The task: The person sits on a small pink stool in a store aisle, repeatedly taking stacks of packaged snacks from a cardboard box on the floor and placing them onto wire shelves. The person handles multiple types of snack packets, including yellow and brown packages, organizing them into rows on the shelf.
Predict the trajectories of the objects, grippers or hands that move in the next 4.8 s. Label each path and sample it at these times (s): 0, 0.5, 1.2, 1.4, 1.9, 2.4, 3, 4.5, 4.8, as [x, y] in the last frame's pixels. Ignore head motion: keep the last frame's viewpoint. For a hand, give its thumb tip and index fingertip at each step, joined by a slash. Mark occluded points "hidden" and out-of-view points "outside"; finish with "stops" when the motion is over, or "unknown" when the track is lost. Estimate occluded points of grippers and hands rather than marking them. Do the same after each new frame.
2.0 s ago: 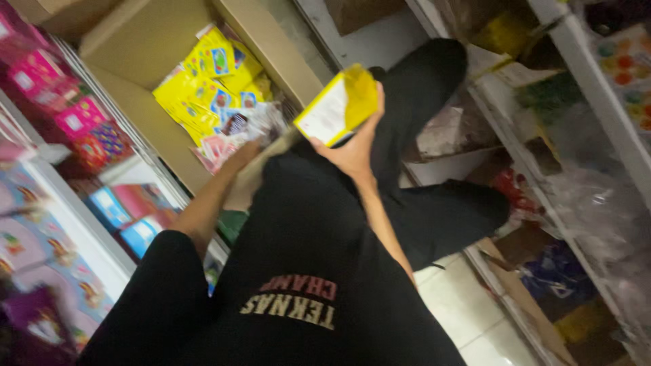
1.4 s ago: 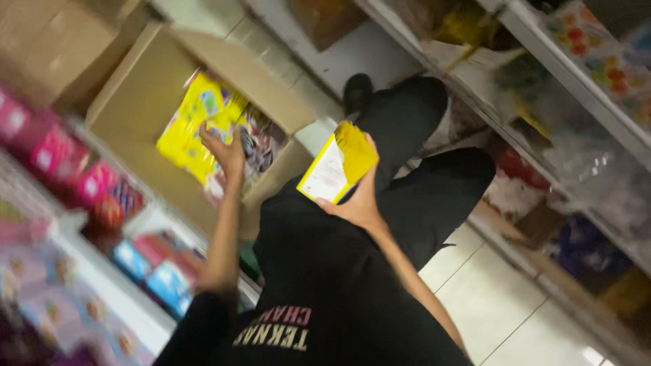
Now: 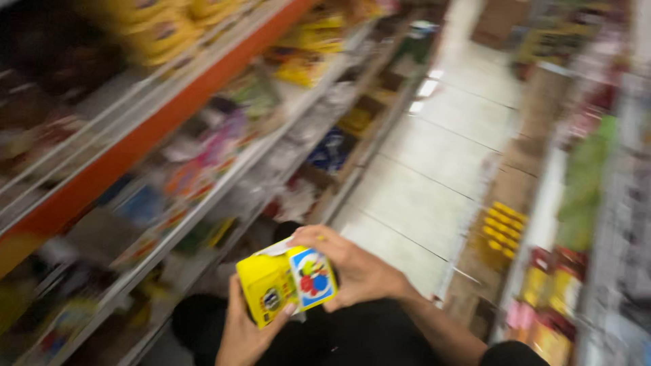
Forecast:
yellow display box of agar packets: [287, 282] [166, 233] [64, 98] outside outside outside outside hidden hidden
left hand: [291, 311]/[258, 268] [156, 279]/[88, 239] [90, 182]/outside [43, 304]/outside outside outside outside unknown
right hand: [323, 305]/[294, 241] [200, 288]/[187, 177] [23, 158]/[110, 67] [36, 353]/outside outside outside outside unknown

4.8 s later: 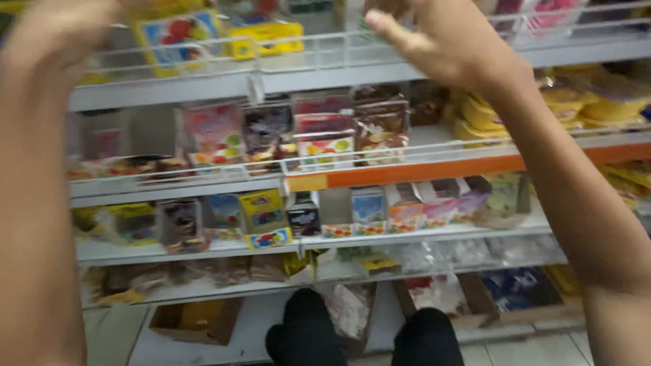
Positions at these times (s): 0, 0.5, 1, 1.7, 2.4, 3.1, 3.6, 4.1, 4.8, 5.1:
yellow Satelit display box: [264, 37] [264, 37] [264, 37] [266, 20] [292, 4] hidden hidden hidden hidden hidden
left hand: [132, 12]/[132, 15] [297, 75]/[278, 43] [289, 78]/[277, 49] [291, 74]/[279, 44] [285, 76]/[277, 46] [279, 81]/[251, 47] [366, 333]/[366, 318] outside outside outside
right hand: [376, 28]/[379, 9] [385, 51]/[398, 53] [326, 49]/[310, 30] [254, 21]/[260, 7] [324, 41]/[323, 28] [332, 26]/[331, 20] unknown

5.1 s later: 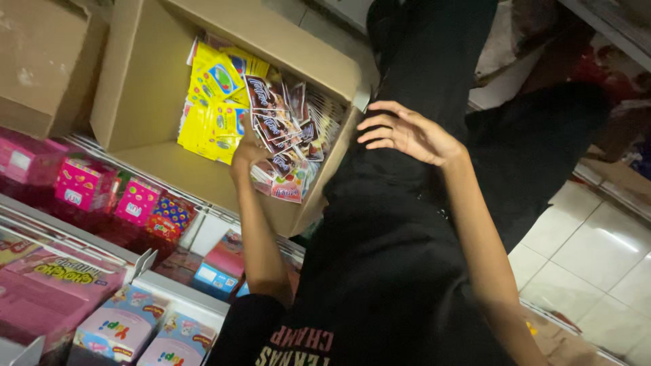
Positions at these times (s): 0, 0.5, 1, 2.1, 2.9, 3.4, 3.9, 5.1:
brown Nutrijell packet: [267, 127] [324, 168] [449, 127] [584, 18] [587, 32] [576, 35] [572, 16] outside
left hand: [268, 149]/[249, 114] [339, 152]/[361, 101] [421, 117]/[461, 81] outside [494, 54]/[505, 36] [523, 32]/outside [563, 47]/outside outside
right hand: [403, 108]/[368, 107] [445, 178]/[388, 129] [472, 175]/[466, 131] [629, 0]/[623, 9] [616, 8]/[594, 26] [614, 22]/[599, 32] outside/[542, 16] outside

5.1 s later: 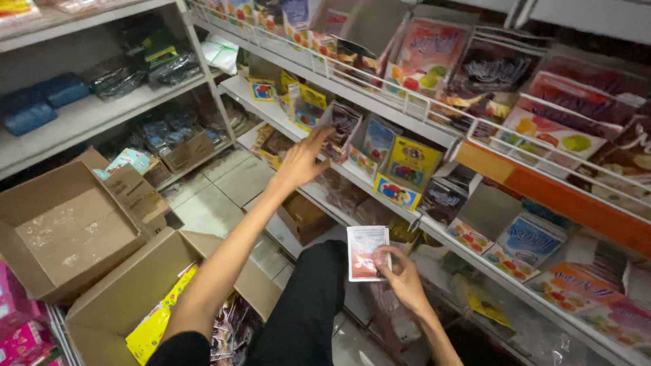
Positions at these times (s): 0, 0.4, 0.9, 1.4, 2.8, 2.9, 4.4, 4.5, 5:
brown Nutrijell display box: [341, 132] [329, 180] [334, 259] [345, 274] [352, 299] [368, 307] [328, 295] [324, 294] [309, 308]
brown Nutrijell packet: [368, 253] [364, 256] [341, 286] [350, 266] outside outside [345, 316] [337, 328] [330, 312]
left hand: [325, 163]/[327, 133] [328, 212]/[330, 202] [315, 299]/[318, 289] [322, 307]/[329, 295] [340, 329]/[352, 322] [346, 331]/[360, 325] [313, 302]/[329, 291] [306, 302]/[323, 295] [285, 319]/[306, 314]
right hand: [377, 262]/[376, 255] [375, 295]/[374, 252] [345, 309]/[345, 284] [347, 276]/[355, 270] outside outside [345, 341]/[348, 335] [339, 354]/[339, 350] [313, 331]/[329, 317]

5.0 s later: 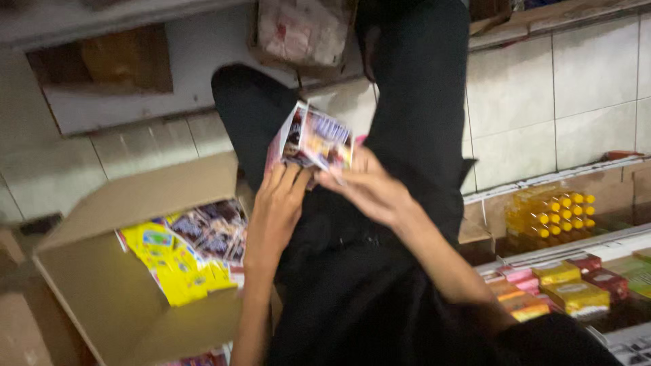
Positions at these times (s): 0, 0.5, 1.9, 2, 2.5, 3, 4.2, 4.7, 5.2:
brown Nutrijell display box: [290, 144] [303, 164] [338, 178] [337, 176] [332, 173] [331, 163] [338, 144] [328, 153] [323, 144]
brown Nutrijell packet: hidden hidden hidden hidden [218, 210] [223, 215] [251, 167] [298, 202] [328, 232]
left hand: [297, 192]/[308, 167] [317, 224]/[329, 198] [173, 232]/[153, 233] [206, 234]/[188, 237] [214, 223]/[215, 222] [214, 234]/[190, 212] [229, 174]/[242, 155] [286, 203]/[274, 194] [292, 219]/[289, 218]
right hand: [335, 176]/[328, 142] [331, 175]/[326, 133] [362, 206]/[341, 170] [363, 203]/[341, 169] [359, 200]/[334, 162] [359, 194]/[337, 154] [355, 165]/[344, 128] [343, 175]/[327, 140] [345, 171]/[328, 142]

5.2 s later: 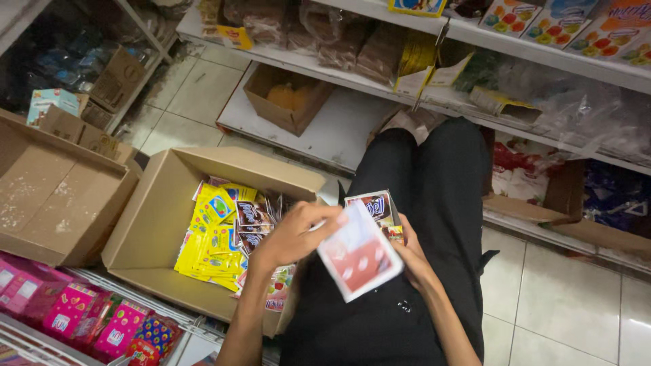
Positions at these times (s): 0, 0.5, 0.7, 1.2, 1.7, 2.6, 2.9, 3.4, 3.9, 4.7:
brown Nutrijell display box: [378, 213] [373, 218] [378, 216] [375, 220] [377, 220] [378, 220] [378, 224] [377, 223] [380, 225] [368, 258]
brown Nutrijell packet: [358, 250] [326, 187] [289, 169] [281, 170] [330, 194] [315, 268] [338, 207] [317, 200] [302, 208] [367, 216]
left hand: [344, 220]/[337, 227] [310, 188]/[306, 193] [309, 179]/[303, 192] [298, 177]/[292, 181] [313, 186]/[296, 196] [331, 255]/[334, 264] [323, 203]/[305, 211] [312, 209]/[301, 209] [311, 231]/[313, 217] [355, 246]/[345, 242]
right hand: [384, 241]/[382, 216] [381, 236]/[384, 209] [385, 232]/[390, 206] [384, 237]/[388, 211] [383, 236]/[389, 212] [382, 239]/[392, 213] [380, 241]/[390, 215] [381, 243]/[391, 215] [383, 243]/[394, 216] [369, 261]/[370, 225]

